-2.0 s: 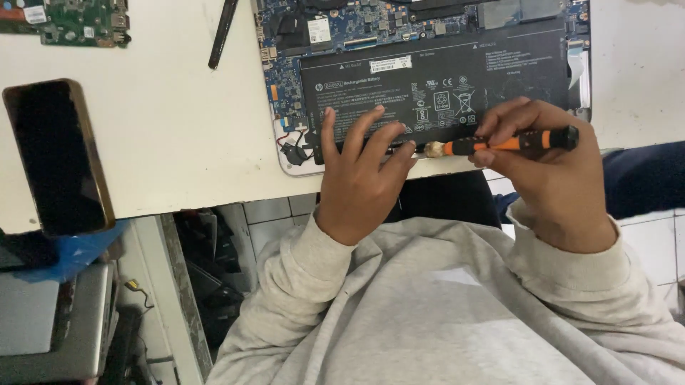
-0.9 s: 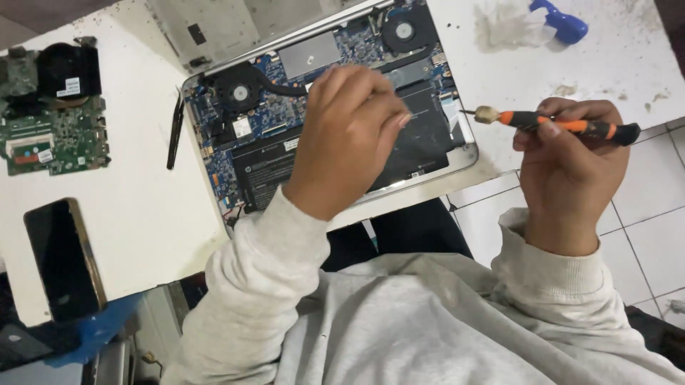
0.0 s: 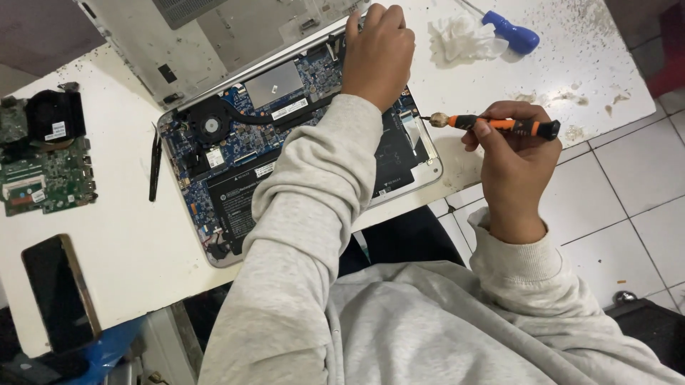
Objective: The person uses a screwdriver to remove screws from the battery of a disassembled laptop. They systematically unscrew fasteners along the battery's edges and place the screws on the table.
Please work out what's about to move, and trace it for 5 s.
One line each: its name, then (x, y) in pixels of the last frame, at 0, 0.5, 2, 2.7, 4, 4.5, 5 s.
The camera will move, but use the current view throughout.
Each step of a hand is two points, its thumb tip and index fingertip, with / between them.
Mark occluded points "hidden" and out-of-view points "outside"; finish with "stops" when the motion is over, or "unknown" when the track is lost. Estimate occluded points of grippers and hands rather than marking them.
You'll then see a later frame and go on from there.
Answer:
orange and black screwdriver: (492, 125) (490, 168) (328, 148) (343, 127) (313, 220) (303, 226) (289, 238)
left hand: (393, 47)/(401, 54) (304, 194)/(306, 193) (264, 223)/(264, 221) (247, 219)/(248, 213) (259, 220)/(255, 213) stops
right hand: (480, 122)/(492, 117) (451, 169)/(468, 161) (301, 154)/(307, 148) (313, 128)/(328, 128) (291, 229)/(296, 220) (283, 235)/(286, 226) (275, 255)/(270, 246)

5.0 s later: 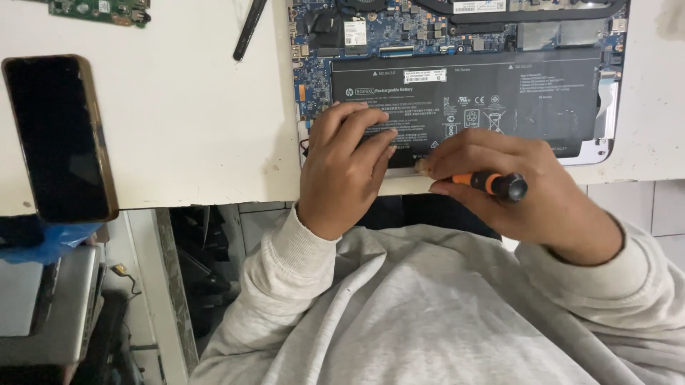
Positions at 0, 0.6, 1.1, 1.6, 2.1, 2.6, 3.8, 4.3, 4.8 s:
orange and black screwdriver: (471, 178) (469, 148) (470, 163) (474, 170) (476, 169) (483, 158) (473, 196) (493, 165) (492, 166)
left hand: (392, 140)/(393, 132) (437, 175)/(425, 154) (431, 166)/(426, 158) (372, 140)/(369, 122) (368, 138)/(369, 127) (367, 139)/(367, 135) (365, 141)/(365, 141) (368, 141)/(365, 141) (370, 140)/(367, 141)
right hand: (434, 192)/(436, 179) (433, 163)/(433, 146) (432, 175)/(435, 149) (440, 181)/(426, 174) (430, 179)/(430, 157) (431, 165)/(456, 150) (452, 190)/(423, 189) (439, 176)/(453, 159) (436, 165)/(449, 157)

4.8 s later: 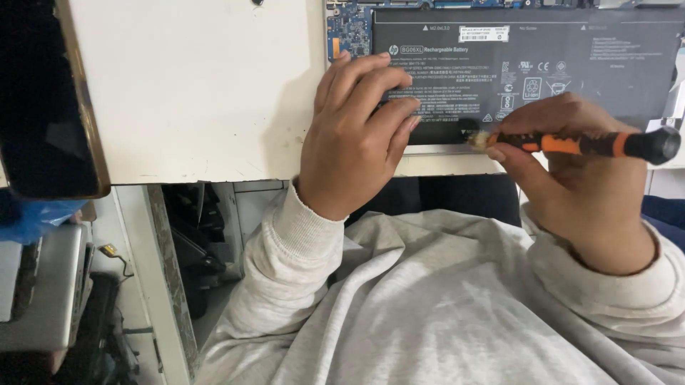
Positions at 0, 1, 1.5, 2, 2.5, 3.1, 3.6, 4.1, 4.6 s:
orange and black screwdriver: (565, 143) (566, 149) (568, 148) (562, 158) (568, 149) (567, 160) (568, 160) (565, 148) (568, 153)
left hand: (414, 109)/(411, 110) (436, 116)/(438, 122) (442, 117)/(442, 119) (445, 115)/(444, 118) stops
right hand: (492, 141)/(509, 132) (498, 154)/(523, 141) (501, 150)/(500, 132) (518, 156)/(537, 151) (516, 156)/(557, 140) (520, 164)/(558, 146) (517, 153)/(541, 159) (535, 153)/(572, 135) (531, 157)/(571, 134)

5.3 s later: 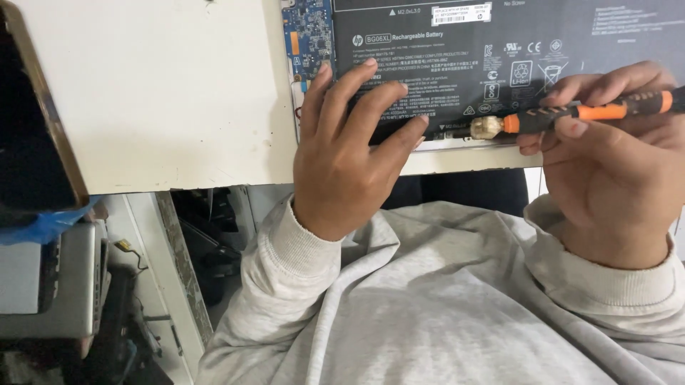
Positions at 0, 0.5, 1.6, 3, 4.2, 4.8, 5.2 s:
orange and black screwdriver: (578, 114) (678, 77) outside outside outside outside outside
left hand: (417, 112)/(417, 123) (429, 121)/(433, 110) (427, 114)/(427, 106) (616, 10)/outside (417, 109)/(425, 93) (416, 115)/(420, 108) (424, 115)/(422, 106)
right hand: (565, 125)/(600, 103) (670, 82)/outside outside outside outside outside outside

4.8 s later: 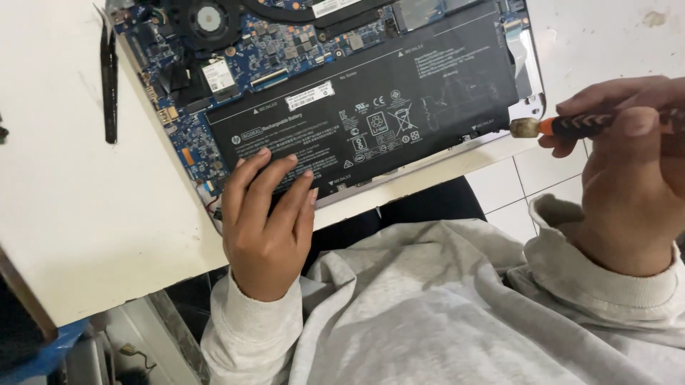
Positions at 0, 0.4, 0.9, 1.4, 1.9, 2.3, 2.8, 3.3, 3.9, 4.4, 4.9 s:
orange and black screwdriver: (599, 124) (664, 117) (663, 93) (664, 90) (621, 124) (597, 131) (591, 139) (606, 134) (648, 110) stops
left hand: (309, 183)/(310, 177) (310, 184)/(310, 175) (309, 187)/(307, 178) (309, 187)/(305, 178) (487, 163)/(483, 141) (459, 168)/(455, 163) (459, 167)/(464, 158) (450, 163)/(452, 139) (359, 161)/(353, 153) (437, 155)/(436, 148) (466, 137)/(466, 128)
right hand: (642, 109)/(620, 117) (647, 102)/outside (617, 69)/(649, 83) (625, 65)/(652, 79) (614, 115)/(608, 110) (577, 125)/(576, 119) (564, 133)/(569, 126) (582, 127)/(589, 120) (603, 93)/(628, 94) (585, 95)/(617, 97) (594, 92)/(620, 97)

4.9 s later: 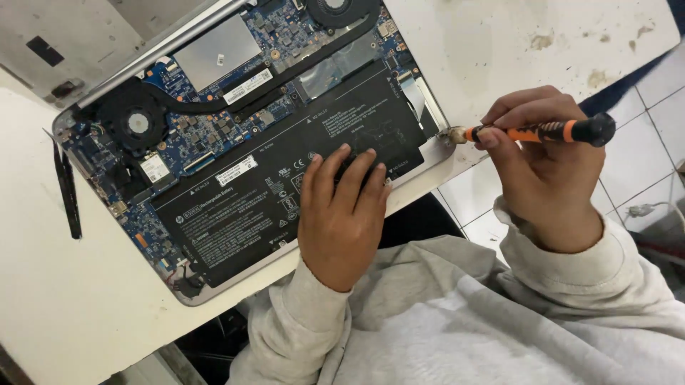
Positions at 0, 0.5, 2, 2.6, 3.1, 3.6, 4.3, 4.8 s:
orange and black screwdriver: (527, 134) (527, 122) (520, 128) (507, 107) (520, 118) (523, 109) (538, 108) (538, 111)
right hand: (484, 125)/(506, 128) (490, 120)/(509, 113) (475, 131)/(498, 127) (459, 135)/(472, 111) (465, 126)/(488, 116) (474, 134)/(499, 114) (489, 105)/(507, 108) (488, 111)/(507, 113)

